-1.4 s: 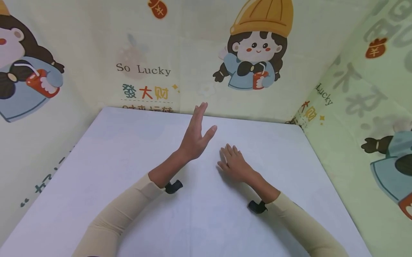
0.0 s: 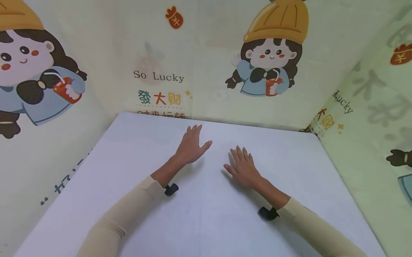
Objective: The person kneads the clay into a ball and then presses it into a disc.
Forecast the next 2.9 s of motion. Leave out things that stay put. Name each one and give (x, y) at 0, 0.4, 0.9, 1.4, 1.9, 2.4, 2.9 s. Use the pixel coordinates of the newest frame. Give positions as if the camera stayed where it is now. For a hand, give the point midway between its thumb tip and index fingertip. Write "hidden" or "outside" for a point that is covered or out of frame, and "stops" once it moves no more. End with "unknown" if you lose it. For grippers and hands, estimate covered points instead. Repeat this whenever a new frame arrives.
left hand: (205, 133) (196, 134) (183, 133) (170, 131) (160, 131) (156, 132) (156, 136)

